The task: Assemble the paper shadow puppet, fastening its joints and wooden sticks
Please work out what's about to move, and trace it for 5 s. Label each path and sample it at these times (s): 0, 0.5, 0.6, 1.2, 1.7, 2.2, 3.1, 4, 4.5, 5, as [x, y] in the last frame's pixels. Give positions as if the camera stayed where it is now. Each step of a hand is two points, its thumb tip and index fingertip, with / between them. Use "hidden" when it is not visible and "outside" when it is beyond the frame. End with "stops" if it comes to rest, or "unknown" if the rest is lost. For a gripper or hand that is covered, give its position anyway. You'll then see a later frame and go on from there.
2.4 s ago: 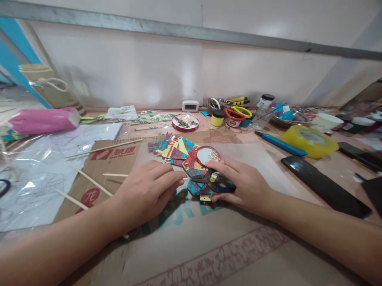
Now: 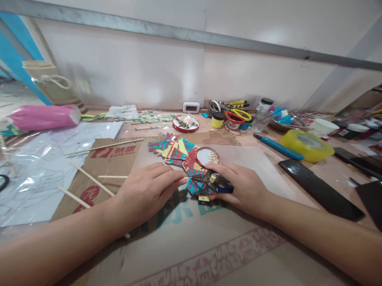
blue-handled pliers: [214, 182] [223, 148] [223, 149] [232, 154] stops
thin wooden stick: [113, 176] [115, 173] [115, 172] [112, 172] [112, 172] [108, 172] [107, 174] [107, 174] [107, 178] [120, 167]
left hand: [183, 182]/[182, 180] [178, 175]/[180, 173] [179, 176]/[181, 174] [179, 180]/[182, 177] [179, 178]/[177, 182] [174, 181]/[181, 180] [180, 179]/[178, 181] [178, 178]/[177, 178] [181, 178]/[179, 182] [180, 181]/[180, 182]
right hand: [209, 198]/[206, 168] [217, 158]/[220, 137] [218, 157]/[222, 137] [198, 170]/[185, 164] [192, 181]/[183, 174] [190, 183]/[186, 176] [191, 178]/[188, 182] [190, 177]/[187, 179] [191, 178]/[188, 181] [191, 182]/[187, 185]

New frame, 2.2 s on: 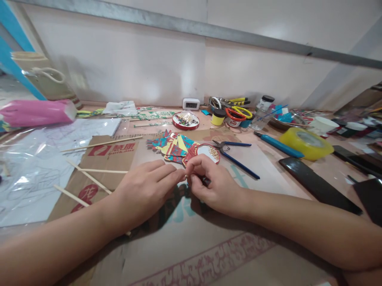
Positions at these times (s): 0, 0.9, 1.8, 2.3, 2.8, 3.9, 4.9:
thin wooden stick: [106, 171] [106, 173] [106, 173] [106, 177] [119, 166] stops
left hand: [175, 180]/[183, 178] [182, 178]/[179, 180] [180, 176]/[178, 176] [182, 176]/[180, 180] [182, 180]/[181, 180] [181, 187]/[184, 187] [185, 186]/[184, 189]
right hand: [192, 182]/[187, 175] [193, 176]/[190, 181] [191, 175]/[189, 177] [193, 176]/[190, 179] [193, 180]/[189, 183] [193, 190]/[181, 176] [201, 188]/[185, 174]

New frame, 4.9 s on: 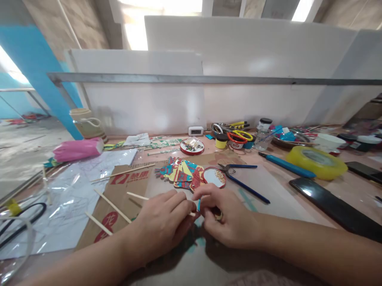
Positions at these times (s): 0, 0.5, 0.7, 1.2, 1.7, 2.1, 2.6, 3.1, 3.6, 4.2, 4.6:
thin wooden stick: [138, 196] [136, 198] [138, 196] [136, 198] [148, 190] [144, 194] [147, 193] [140, 201] [124, 200] [129, 205] [122, 206]
left hand: [193, 211]/[193, 214] [195, 210]/[193, 211] [193, 213]/[194, 213] [187, 204]/[189, 208] [188, 205]/[193, 209] [186, 205]/[192, 212] [191, 208]/[191, 217] [188, 209]/[190, 217] [188, 214]/[190, 211] [189, 207]/[190, 209] [187, 207]/[189, 205]

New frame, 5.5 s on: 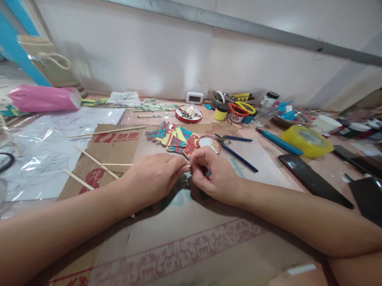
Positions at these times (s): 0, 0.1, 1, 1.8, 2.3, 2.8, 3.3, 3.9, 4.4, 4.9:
thin wooden stick: [117, 164] [118, 164] [115, 162] [117, 165] [116, 164] [114, 164] [111, 162] [119, 159] [116, 158] [110, 158]
left hand: [186, 166]/[178, 172] [187, 167]/[179, 172] [184, 164]/[183, 165] [184, 162]/[177, 167] [185, 168]/[178, 172] [180, 168]/[178, 174] [183, 167]/[182, 171] [186, 164]/[178, 168] [183, 165]/[179, 171] [182, 167]/[182, 171]
right hand: [196, 170]/[192, 166] [197, 169]/[192, 166] [193, 163]/[191, 159] [191, 158]/[192, 157] [194, 171]/[187, 161] [196, 172]/[188, 167] [196, 170]/[192, 166] [195, 169]/[192, 163] [196, 172]/[191, 167] [194, 171]/[192, 167]

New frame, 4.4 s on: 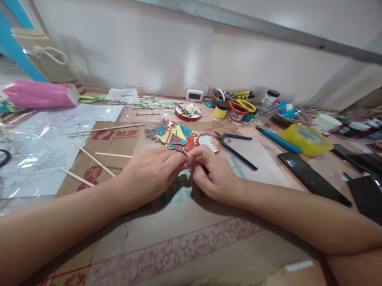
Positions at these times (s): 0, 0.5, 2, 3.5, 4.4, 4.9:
thin wooden stick: [115, 155] [108, 155] [124, 158] [105, 155] [112, 158] [114, 156]
right hand: [196, 169]/[190, 165] [194, 169]/[191, 164] [199, 170]/[198, 167] [194, 167]/[194, 163] stops

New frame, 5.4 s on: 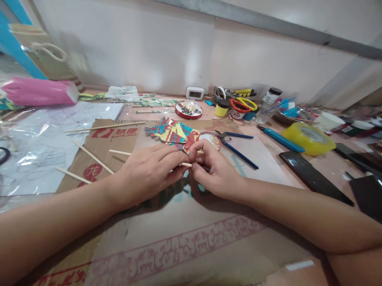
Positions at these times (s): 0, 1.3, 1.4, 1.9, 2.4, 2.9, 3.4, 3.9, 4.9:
thin wooden stick: [121, 153] [131, 149] [132, 148] [133, 147] [133, 148] [116, 154] [120, 159] [100, 153] [111, 154]
left hand: [184, 165]/[184, 163] [184, 165]/[179, 174] [185, 165]/[181, 174] [183, 165]/[182, 174] [185, 166]/[182, 173] [180, 166]/[183, 170] [182, 164]/[180, 172] [181, 168]/[184, 163] [184, 161]/[179, 161]
right hand: [192, 171]/[191, 160] [200, 175]/[203, 174] [201, 175]/[202, 175] [200, 175]/[201, 176] [200, 175]/[201, 175] [198, 172]/[198, 171] [199, 173]/[198, 176] [197, 166]/[197, 163] [195, 156]/[196, 153]

